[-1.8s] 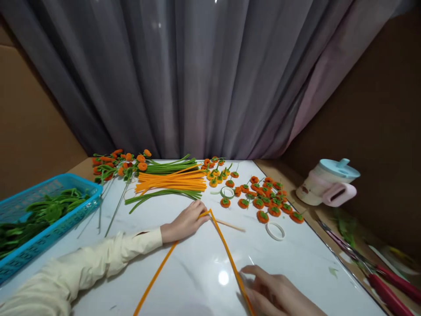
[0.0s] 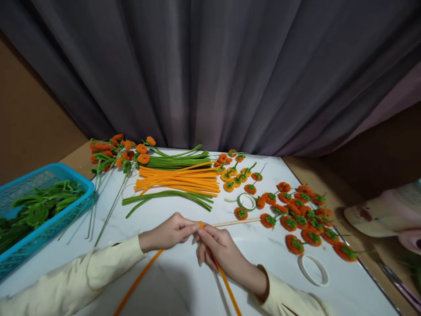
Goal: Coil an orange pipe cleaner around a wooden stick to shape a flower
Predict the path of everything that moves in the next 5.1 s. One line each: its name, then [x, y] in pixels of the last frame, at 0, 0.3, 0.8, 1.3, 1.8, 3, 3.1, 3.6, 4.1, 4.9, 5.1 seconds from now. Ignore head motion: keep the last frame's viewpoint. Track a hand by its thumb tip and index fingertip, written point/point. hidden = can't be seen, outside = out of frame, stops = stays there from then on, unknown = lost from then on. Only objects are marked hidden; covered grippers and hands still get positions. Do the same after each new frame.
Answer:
orange pipe cleaner: [158, 255] [154, 259] [151, 269] [146, 269] [125, 272] [122, 267] [121, 270] [114, 266] [118, 272] [120, 271] [121, 270]
orange pipe cleaner: [221, 272] [221, 278] [229, 293] [232, 286] [239, 288] [241, 291] [243, 293] [245, 305] [195, 261] [248, 307] [232, 306]
left hand: [199, 226]/[189, 243] [197, 230]/[190, 245] [195, 231]/[201, 230] [191, 236]/[198, 234] [183, 243]/[185, 246] [189, 258]/[188, 260] [190, 259]/[187, 262] [191, 254]/[174, 265] [192, 255]/[179, 264] [193, 258]/[179, 269] [192, 258]/[179, 269]
right hand: [199, 229]/[197, 242] [197, 231]/[196, 245] [198, 234]/[197, 247] [197, 237]/[201, 251] [197, 244]/[203, 258] [193, 258]/[197, 260] [193, 260]/[196, 262] [193, 264]/[194, 264] [194, 260]/[199, 261] [194, 267]/[201, 269] [190, 271]/[198, 280]

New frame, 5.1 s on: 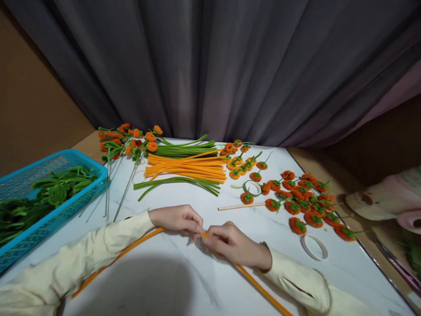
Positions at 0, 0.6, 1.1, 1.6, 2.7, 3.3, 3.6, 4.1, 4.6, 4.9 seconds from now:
orange pipe cleaner: [141, 240] [143, 244] [143, 247] [142, 246] [140, 249] stops
orange pipe cleaner: [243, 271] [255, 261] [256, 263] [256, 260] [254, 262] [254, 262] [254, 264] [254, 264] [255, 263] [256, 248]
left hand: [205, 232]/[193, 242] [208, 239]/[202, 245] [209, 242]/[203, 250] [208, 238]/[202, 245] [208, 240]/[201, 247] [208, 240]/[201, 251] [206, 244]/[200, 254] [204, 248]/[201, 260] [203, 243]/[202, 256] [201, 231]/[207, 243]
right hand: [204, 242]/[210, 252] [211, 242]/[209, 253] [213, 243]/[208, 256] [213, 236]/[210, 253] [212, 234]/[206, 253] [211, 235]/[206, 254] [211, 239]/[206, 258] [209, 243]/[205, 262] [207, 236]/[206, 255] [227, 210]/[223, 210]

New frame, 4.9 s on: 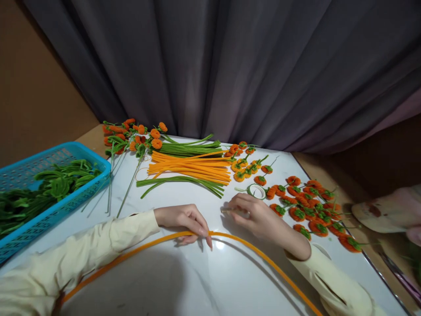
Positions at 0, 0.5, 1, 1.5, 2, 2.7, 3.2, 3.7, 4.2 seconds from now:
orange pipe cleaner: [143, 248] [150, 250] [163, 248] [170, 244] [163, 240] [171, 242] [169, 240] stops
orange pipe cleaner: [263, 255] [260, 235] [246, 211] [264, 220] [266, 223] [267, 224] [269, 223] [270, 224] [270, 220]
wooden stick: [225, 208] [235, 203] [268, 255] [223, 244] [225, 251] [222, 240] [226, 237] [229, 235] [230, 236]
left hand: [205, 234]/[212, 247] [210, 229]/[219, 238] [211, 221]/[215, 224] [212, 216]/[213, 216] [216, 208]/[212, 218] [214, 210]/[210, 220] [214, 211]/[215, 214] [215, 215]/[216, 221] [215, 214]/[217, 223]
right hand: [232, 213]/[227, 213] [244, 207]/[237, 208] [250, 234]/[240, 221] [216, 219]/[220, 222] [213, 219]/[212, 234] [218, 216]/[216, 216] [220, 214]/[216, 224] [221, 213]/[218, 212] [220, 213]/[218, 229]

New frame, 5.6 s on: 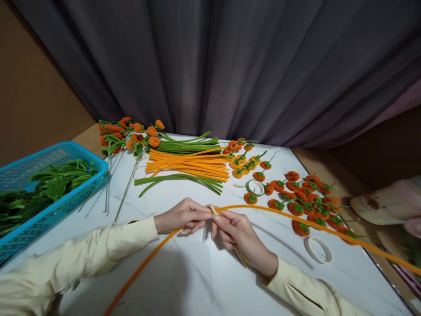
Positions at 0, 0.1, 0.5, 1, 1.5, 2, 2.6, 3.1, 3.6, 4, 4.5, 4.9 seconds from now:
orange pipe cleaner: [163, 243] [163, 243] [163, 242] [165, 243] [154, 247] [153, 247] [151, 247] [164, 252] [178, 258] [172, 257] [176, 244] [174, 252]
orange pipe cleaner: [289, 216] [287, 219] [286, 213] [279, 220] [279, 246] [283, 247] [291, 230] [283, 216] [273, 207] [281, 216] [255, 193] [256, 201]
wooden stick: [228, 235] [228, 235] [228, 237] [229, 235] [229, 245] [230, 245] [228, 244] [229, 246] [229, 246] [228, 244] [231, 239] [230, 243]
left hand: [212, 214]/[213, 231] [212, 215]/[211, 231] [209, 214]/[200, 229] [213, 214]/[213, 220] [209, 224]/[211, 230] [209, 224]/[211, 232] [211, 222]/[211, 231] [214, 225]/[209, 236] [214, 228]/[209, 238] [213, 225]/[211, 236] [209, 214]/[207, 219] [212, 227]/[208, 229]
right hand: [216, 216]/[216, 230] [216, 215]/[216, 230] [214, 218]/[214, 236] [217, 214]/[215, 213] [213, 223]/[216, 236] [216, 220]/[213, 234] [217, 217]/[215, 232] [215, 218]/[215, 236] [213, 218]/[213, 237] [216, 217]/[215, 238] [220, 213]/[216, 226] [216, 220]/[213, 232]

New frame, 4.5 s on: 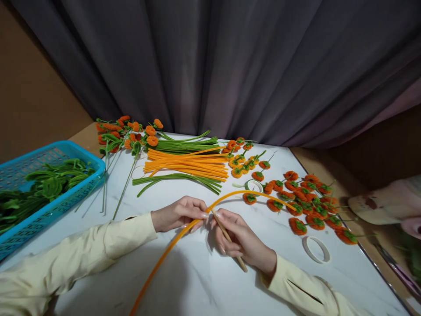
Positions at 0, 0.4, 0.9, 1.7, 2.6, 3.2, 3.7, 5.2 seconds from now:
orange pipe cleaner: [173, 244] [171, 252] [170, 256] [151, 251] [151, 259] [142, 261] [142, 261] [161, 251]
orange pipe cleaner: [253, 193] [255, 201] [262, 214] [263, 214] [259, 218] [259, 222] [259, 214] [264, 216]
wooden stick: [229, 240] [228, 244] [226, 246] [229, 241] [226, 251] [229, 254] [232, 251] [232, 245]
left hand: [207, 214]/[205, 219] [210, 227]/[206, 229] [210, 237]/[202, 233] [209, 227]/[207, 232] [207, 237]/[206, 244] [207, 240]/[209, 251] [206, 238]/[212, 250] [209, 226]/[207, 232]
right hand: [218, 213]/[214, 226] [214, 220]/[211, 232] [210, 224]/[213, 238] [217, 216]/[216, 234] [206, 235]/[210, 240] [208, 233]/[210, 244] [212, 224]/[210, 246] [216, 218]/[214, 236]

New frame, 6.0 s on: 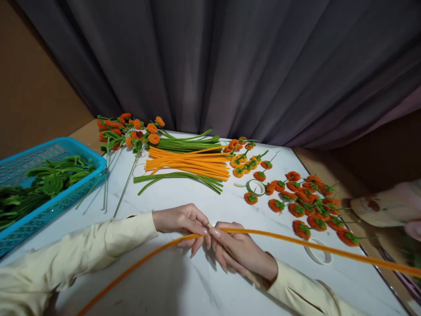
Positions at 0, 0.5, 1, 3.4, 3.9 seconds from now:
orange pipe cleaner: [153, 254] [143, 248] [138, 251] [147, 230] [147, 230]
orange pipe cleaner: [291, 240] [289, 225] [279, 252] [264, 232] [264, 232]
wooden stick: [232, 255] [234, 254] [234, 261] [272, 263] [272, 263]

